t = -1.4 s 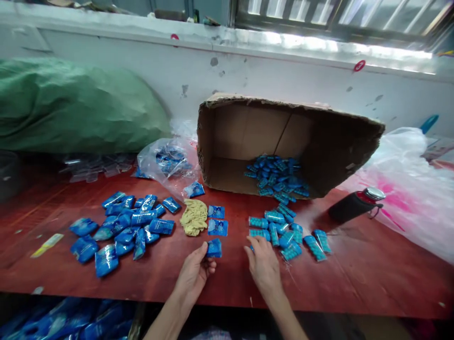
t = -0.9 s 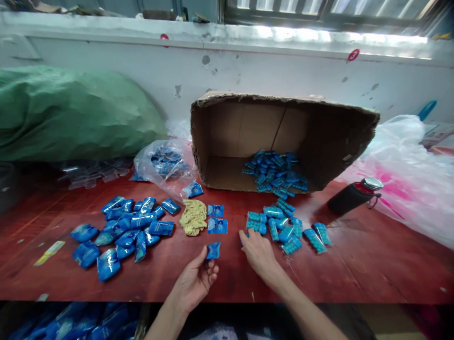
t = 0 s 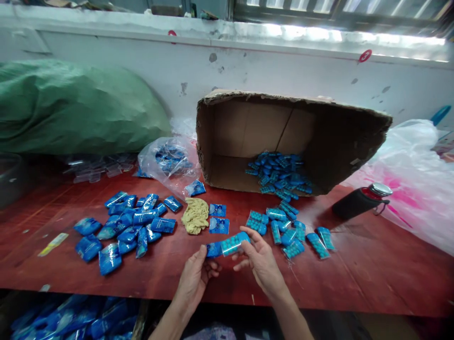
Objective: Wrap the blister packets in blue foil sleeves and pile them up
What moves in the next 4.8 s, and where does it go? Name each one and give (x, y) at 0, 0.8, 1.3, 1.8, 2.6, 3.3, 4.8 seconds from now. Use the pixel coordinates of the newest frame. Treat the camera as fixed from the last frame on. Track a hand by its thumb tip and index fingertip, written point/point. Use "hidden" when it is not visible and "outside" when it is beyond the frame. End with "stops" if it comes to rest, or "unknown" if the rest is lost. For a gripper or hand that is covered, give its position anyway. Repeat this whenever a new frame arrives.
blue foil sleeve: (214, 249) (212, 248) (215, 250) (213, 254) (217, 257) (223, 257) hidden
teal blister packet: (235, 244) (239, 245) (233, 253) (222, 262) (222, 266) (228, 264) hidden
left hand: (208, 246)/(212, 256) (205, 246)/(209, 255) (208, 245)/(211, 254) (212, 246)/(212, 249) (217, 249)/(223, 245) (226, 254)/(233, 255) (178, 225)/(176, 214)
right hand: (241, 239)/(240, 228) (243, 251)/(251, 235) (234, 263)/(242, 244) (221, 272)/(223, 254) (220, 278)/(231, 235) (230, 277)/(223, 247) (205, 232)/(203, 216)

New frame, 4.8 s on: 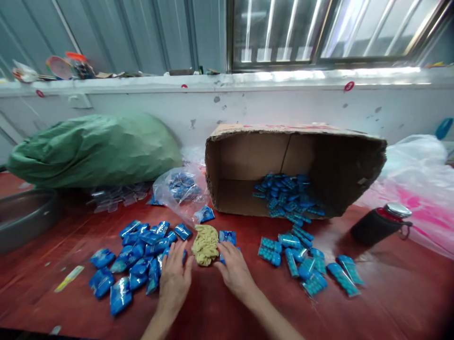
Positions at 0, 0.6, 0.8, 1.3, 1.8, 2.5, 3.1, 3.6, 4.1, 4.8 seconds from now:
blue foil sleeve: (223, 255) (223, 255) (223, 255) (230, 254) (228, 266) (236, 264) (231, 275) (233, 279) (230, 280) (239, 284)
teal blister packet: (269, 255) (269, 255) (269, 255) (269, 255) (269, 255) (269, 255) (269, 255) (269, 255) (260, 256) (249, 267)
left hand: (190, 256)/(187, 243) (199, 247)/(194, 235) (214, 248)/(210, 237) (220, 257)/(208, 245) (228, 267)/(229, 269) (237, 268)/(234, 267) (236, 269)/(236, 276) (231, 274)/(228, 278) (227, 279)/(227, 283) (234, 281)/(234, 281)
right hand: (216, 263)/(214, 245) (203, 248)/(199, 240) (230, 252)/(228, 242) (242, 259)/(236, 254) (235, 266)/(235, 270) (243, 263)/(245, 272) (239, 268)/(239, 280) (254, 264)/(250, 264) (259, 258)/(258, 254) (236, 272)/(232, 256)

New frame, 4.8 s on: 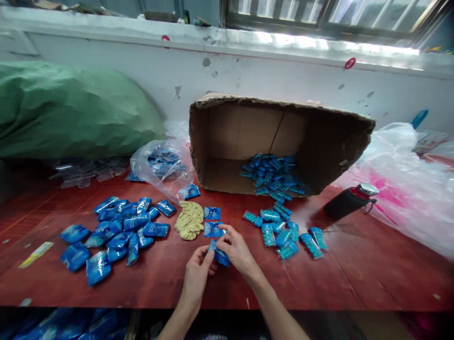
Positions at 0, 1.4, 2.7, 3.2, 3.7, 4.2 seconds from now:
blue foil sleeve: (219, 253) (212, 247) (208, 247) (211, 247) (210, 247) (213, 252)
teal blister packet: (230, 238) (228, 238) (227, 248) (222, 248) (216, 253) (217, 261)
left hand: (215, 250)/(215, 250) (206, 244)/(207, 249) (200, 241)/(201, 249) (208, 241)/(211, 242) (209, 242)/(211, 244) (211, 247)/(217, 244)
right hand: (217, 243)/(215, 229) (229, 233)/(228, 226) (225, 253)/(219, 241) (219, 253)/(216, 238) (221, 255)/(220, 239) (219, 271)/(219, 235)

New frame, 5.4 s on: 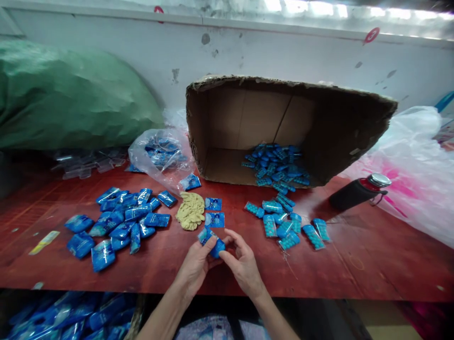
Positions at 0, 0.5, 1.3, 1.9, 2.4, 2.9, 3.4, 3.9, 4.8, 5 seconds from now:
blue foil sleeve: (211, 243) (215, 247) (213, 246) (123, 221) stops
blue foil sleeve: (214, 220) (214, 220) (214, 220) (214, 220) (208, 221) (198, 232) (208, 233) (214, 237) stops
teal blister packet: (255, 210) (255, 210) (255, 210) (255, 210) (255, 210) (255, 210) (255, 210) (252, 210) (229, 236) (227, 235)
left hand: (217, 237)/(219, 238) (217, 246)/(223, 239) (217, 245)/(221, 242) (180, 222)/(181, 218) (198, 228)/(195, 219) (209, 229)/(209, 229) (212, 227)/(212, 230) (211, 233)/(210, 240) (214, 233)/(214, 237) (213, 234)/(212, 235)
right hand: (222, 253)/(224, 231) (223, 265)/(220, 230) (220, 254)/(217, 233) (191, 223)/(193, 206) (220, 219)/(217, 219) (214, 235)/(210, 224) (217, 228)/(217, 238) (243, 214)/(241, 212) (221, 235)/(218, 224) (222, 236)/(215, 227)

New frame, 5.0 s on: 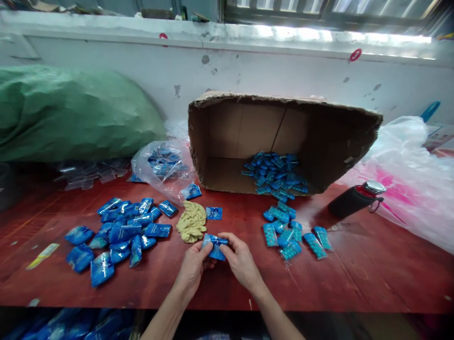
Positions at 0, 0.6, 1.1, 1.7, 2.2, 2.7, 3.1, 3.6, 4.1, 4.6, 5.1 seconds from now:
blue foil sleeve: (215, 246) (203, 252) (200, 249) (201, 250) (203, 252) (200, 250) (198, 248) (201, 249) (207, 247) (212, 249) (221, 239)
teal blister packet: (228, 246) (214, 248) (222, 244) (220, 255) (221, 258) (217, 261) (215, 261) (220, 261) (220, 259) (220, 259) (233, 252)
left hand: (214, 244)/(213, 246) (198, 247)/(199, 257) (197, 247)/(199, 257) (197, 244)/(200, 253) (198, 245)/(200, 253) (205, 245)/(203, 244) (211, 247)/(206, 247) (216, 253)/(217, 249) (219, 251)/(221, 253) (214, 248)/(214, 248) (202, 231)/(194, 218)
right hand: (223, 246)/(216, 238) (215, 245)/(215, 232) (223, 251)/(221, 231) (222, 264)/(215, 243) (224, 267)/(213, 249) (217, 267)/(211, 249) (219, 265)/(211, 248) (220, 261)/(220, 253) (220, 259)/(221, 253) (220, 265)/(220, 254) (237, 249)/(236, 245)

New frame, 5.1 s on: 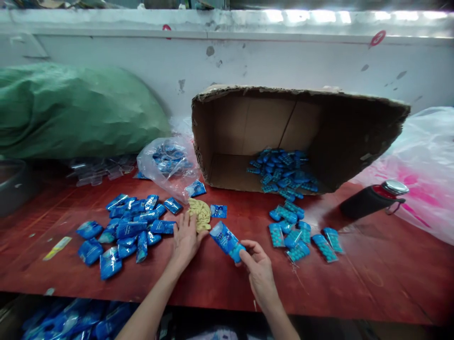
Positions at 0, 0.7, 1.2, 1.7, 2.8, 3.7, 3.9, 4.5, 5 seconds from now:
blue foil sleeve: (226, 239) (215, 249) (220, 257) (222, 258) (213, 258) (150, 233) stops
teal blister packet: (238, 252) (225, 260) (227, 268) (227, 268) (219, 265) hidden hidden hidden hidden
blue foil sleeve: (219, 212) (219, 212) (219, 212) (219, 212) (219, 212) (222, 225) (224, 240) (221, 237) (222, 232)
left hand: (206, 229)/(198, 215) (220, 243)/(219, 248) (221, 257)/(228, 247) (227, 254)/(232, 250) (215, 257)/(221, 257) (214, 237)/(208, 230) (196, 235)/(191, 221) (196, 240)/(188, 228) (205, 231)/(199, 217)
right hand: (241, 249)/(241, 244) (226, 268)/(229, 254) (226, 280)/(233, 238) (225, 280)/(228, 243) (217, 273)/(217, 249) (231, 228)/(228, 232) (233, 240)/(232, 243) (229, 237)/(229, 243) (224, 231)/(224, 226)

